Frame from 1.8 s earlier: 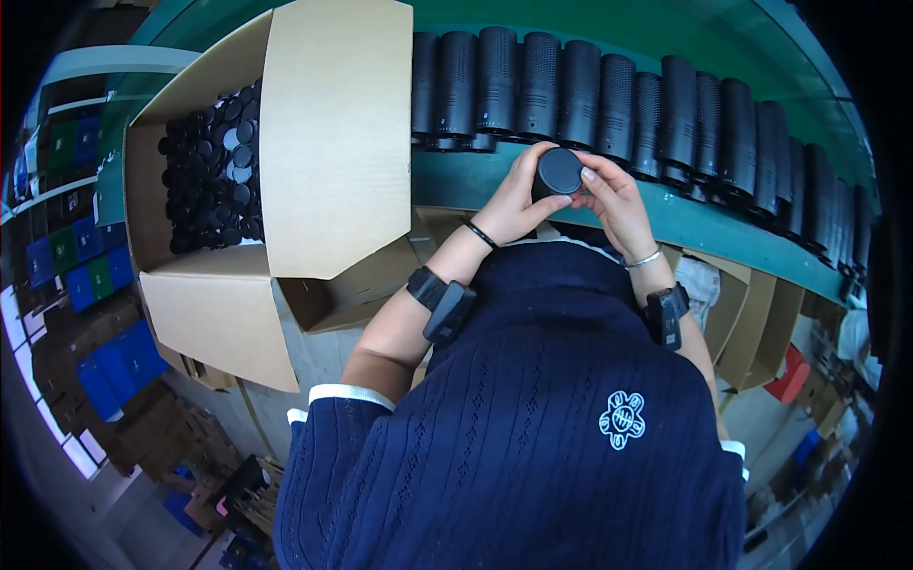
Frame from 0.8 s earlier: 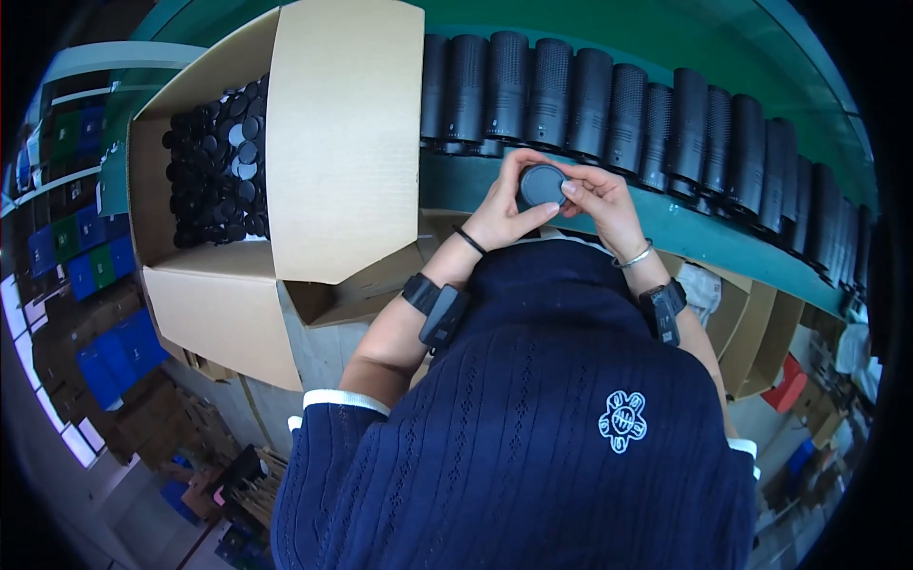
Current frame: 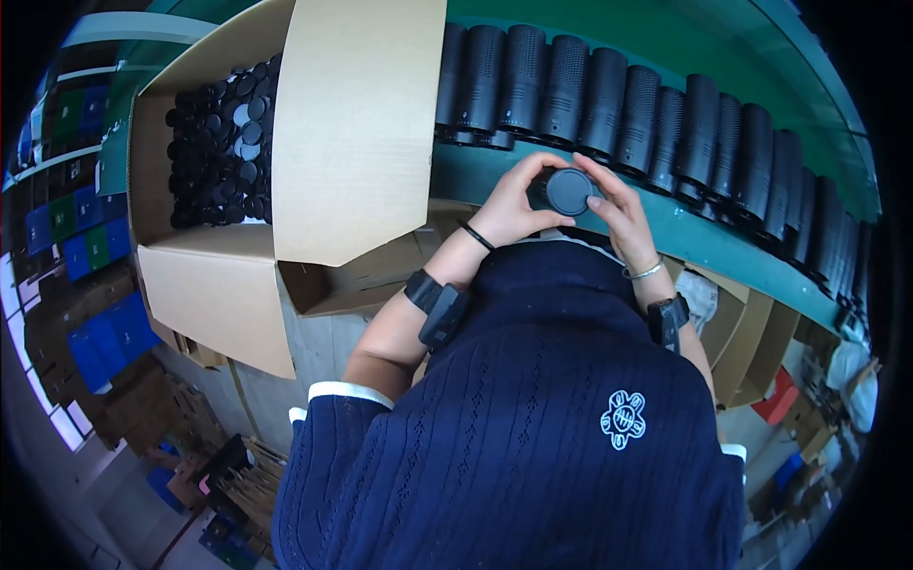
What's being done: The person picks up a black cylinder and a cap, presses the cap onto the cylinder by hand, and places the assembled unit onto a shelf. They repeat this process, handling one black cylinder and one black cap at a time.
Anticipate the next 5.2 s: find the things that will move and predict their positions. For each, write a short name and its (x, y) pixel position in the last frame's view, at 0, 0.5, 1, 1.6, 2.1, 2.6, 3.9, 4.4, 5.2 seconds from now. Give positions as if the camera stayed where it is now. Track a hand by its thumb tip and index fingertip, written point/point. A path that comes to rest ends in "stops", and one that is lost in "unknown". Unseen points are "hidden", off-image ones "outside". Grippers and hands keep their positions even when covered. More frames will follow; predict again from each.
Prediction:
black cylinder with cap: (562, 191) (583, 195) (579, 187) (569, 175) (563, 182) (567, 183) (546, 178) (565, 169) (555, 180)
left hand: (573, 225)/(568, 168) (587, 221)/(583, 168) (582, 217)/(578, 156) (573, 202)/(566, 149) (569, 211)/(556, 154) (569, 209)/(559, 152) (555, 209)/(548, 156) (567, 191)/(552, 143) (564, 205)/(549, 155)
right hand: (585, 204)/(578, 158) (593, 205)/(596, 174) (577, 221)/(587, 154) (565, 200)/(573, 140) (556, 212)/(571, 154) (559, 209)/(568, 149) (548, 205)/(554, 150) (551, 191)/(568, 144) (551, 207)/(556, 149)

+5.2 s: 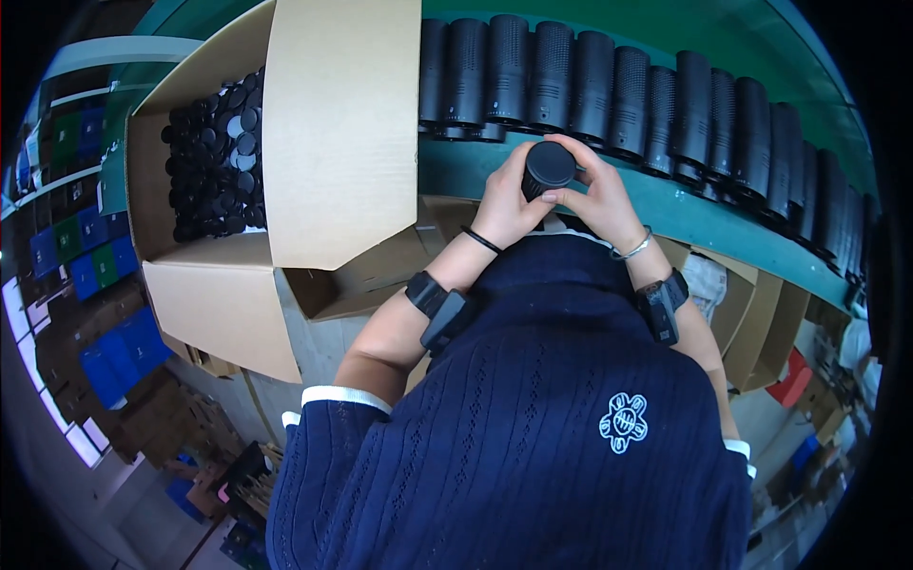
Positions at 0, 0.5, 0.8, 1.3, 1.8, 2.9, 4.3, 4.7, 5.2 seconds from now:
black cylinder with cap: (548, 170) (561, 165) (557, 168) (540, 154) (555, 157) (550, 157) (543, 150) (547, 156) (540, 151)
left hand: (559, 194)/(540, 145) (561, 194)/(557, 140) (556, 193)/(557, 137) (542, 172)/(526, 120) (560, 181)/(545, 131) (558, 183)/(538, 135) (541, 183)/(537, 129) (549, 178)/(531, 130) (543, 177)/(529, 122)
right hand: (546, 198)/(547, 138) (563, 190)/(564, 133) (559, 199)/(564, 132) (536, 179)/(544, 123) (545, 182)/(557, 133) (546, 181)/(552, 128) (547, 179)/(551, 121) (535, 181)/(546, 128) (538, 176)/(545, 116)

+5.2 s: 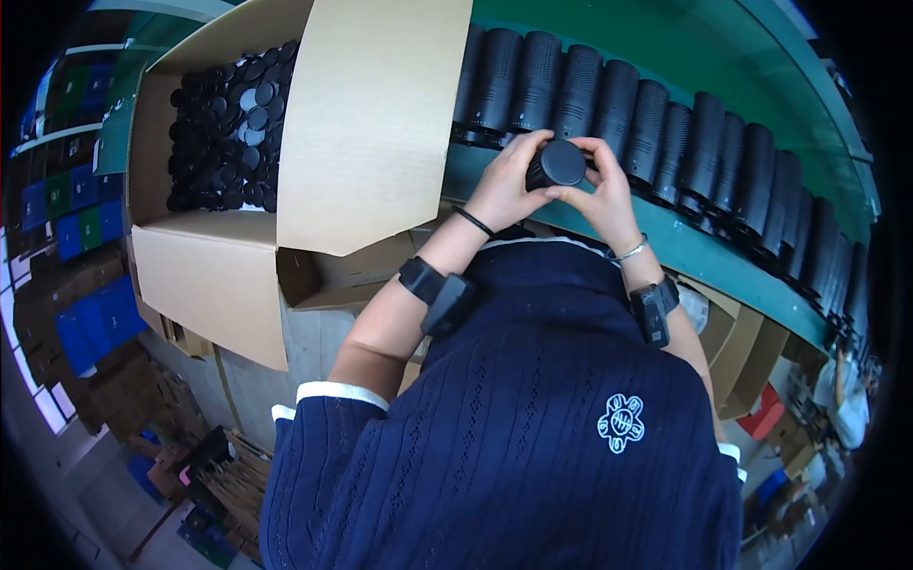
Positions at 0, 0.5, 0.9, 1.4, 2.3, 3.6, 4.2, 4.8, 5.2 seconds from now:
black cylinder with cap: (558, 165) (555, 169) (559, 158) (556, 177) (547, 174) (575, 187) (561, 192) (526, 196) (544, 188)
left hand: (556, 190)/(551, 135) (558, 191)/(549, 143) (562, 184)/(557, 132) (562, 209)/(552, 153) (550, 200)/(544, 141) (564, 209)/(571, 162) (565, 215)/(565, 164) (522, 197)/(535, 172) (553, 199)/(545, 160)
right hand: (553, 189)/(568, 133) (549, 195)/(561, 138) (548, 181)/(567, 139) (548, 209)/(562, 153) (547, 207)/(558, 143) (578, 214)/(586, 155) (570, 208)/(568, 165) (555, 207)/(546, 179) (569, 182)/(557, 167)

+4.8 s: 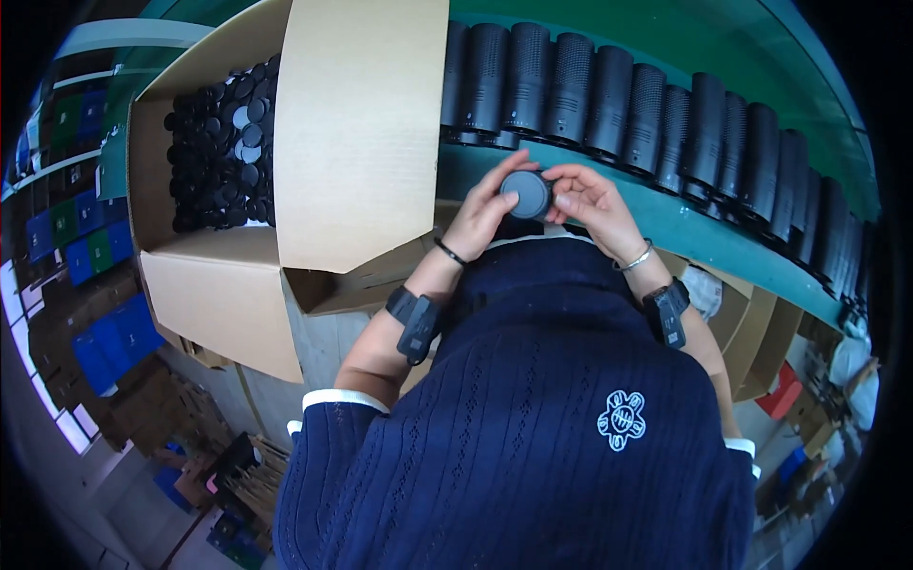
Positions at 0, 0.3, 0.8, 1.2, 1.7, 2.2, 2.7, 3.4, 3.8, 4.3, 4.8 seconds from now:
black cylinder with cap: (525, 198) (544, 188) (559, 213) (564, 212) (579, 192) (585, 185) (658, 94) (677, 107) stops
black cylinder with cap: hidden hidden hidden hidden hidden hidden hidden hidden hidden (624, 194) (566, 175)
left hand: (521, 199)/(533, 172) (553, 199)/(543, 158) (581, 261)/(586, 211) (567, 240)/(580, 183) (538, 148)/(572, 133) (554, 169)/(574, 138) (544, 138)/(563, 126) (533, 158)/(542, 152) (521, 163)/(529, 155) (587, 221)/(586, 139) (566, 205)/(561, 145)
right hand: (555, 207)/(544, 178) (568, 180)/(555, 165) (599, 237)/(589, 210) (599, 239)/(599, 189) (599, 244)/(602, 186) (601, 223)/(603, 183) (636, 158)/(672, 125) unknown

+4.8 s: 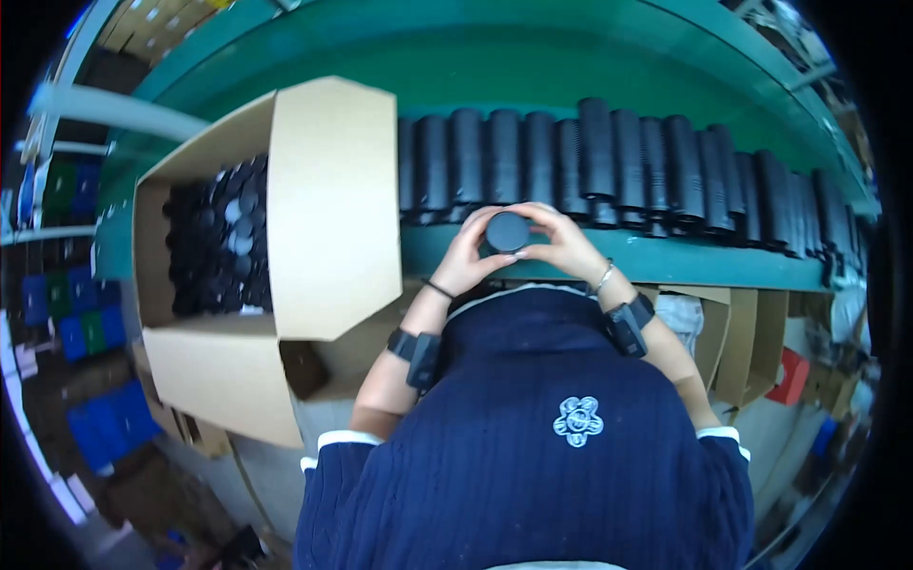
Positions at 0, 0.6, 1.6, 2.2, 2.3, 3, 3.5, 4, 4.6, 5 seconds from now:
black cylinder with cap: (508, 234) (506, 240) (510, 236) (506, 252) (506, 252) (496, 235) (496, 226) (496, 240) stops
left hand: (513, 260)/(501, 210) (512, 262)/(497, 217) (519, 262)/(501, 217) (513, 274)/(500, 228) (512, 273)/(500, 226) (504, 260)/(488, 213) (505, 248)/(484, 209) (503, 261)/(483, 214) stops
right hand: (521, 255)/(509, 208) (507, 269)/(501, 213) (508, 259)/(510, 213) (511, 278)/(506, 225) (510, 279)/(504, 225) (498, 257)/(495, 202) (496, 251)/(496, 202) (496, 264)/(491, 208) (494, 268)/(487, 219) (491, 262)/(491, 216)

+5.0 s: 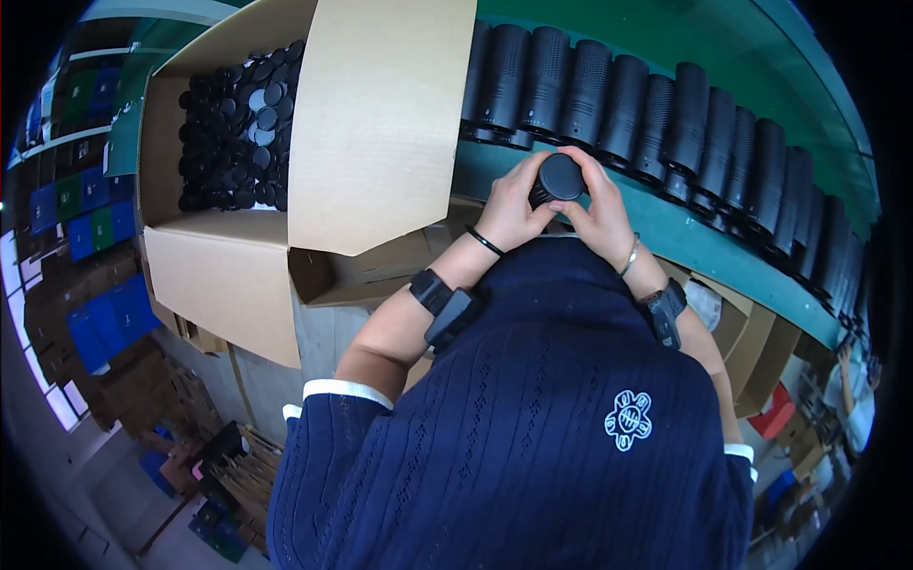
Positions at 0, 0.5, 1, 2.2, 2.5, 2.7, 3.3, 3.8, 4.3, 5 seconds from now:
black cylinder with cap: (556, 181) (557, 178) (566, 176) (565, 189) (572, 190) (568, 192) (579, 185) (570, 179) (570, 174) (573, 182)
left hand: (562, 203)/(551, 152) (570, 212)/(559, 154) (567, 199)/(559, 148) (574, 211)/(562, 157) (577, 220)/(575, 163) (576, 218)/(570, 162) (578, 204)/(581, 159) (569, 207)/(567, 149) (575, 202)/(566, 150) (579, 207)/(571, 155)
right hand: (553, 201)/(565, 152) (561, 205)/(566, 151) (561, 206)/(569, 144) (575, 214)/(578, 160) (584, 220)/(584, 161) (588, 212)/(585, 165) (599, 185)/(585, 154) (567, 203)/(578, 144) (568, 196)/(578, 144) (581, 201)/(576, 151)

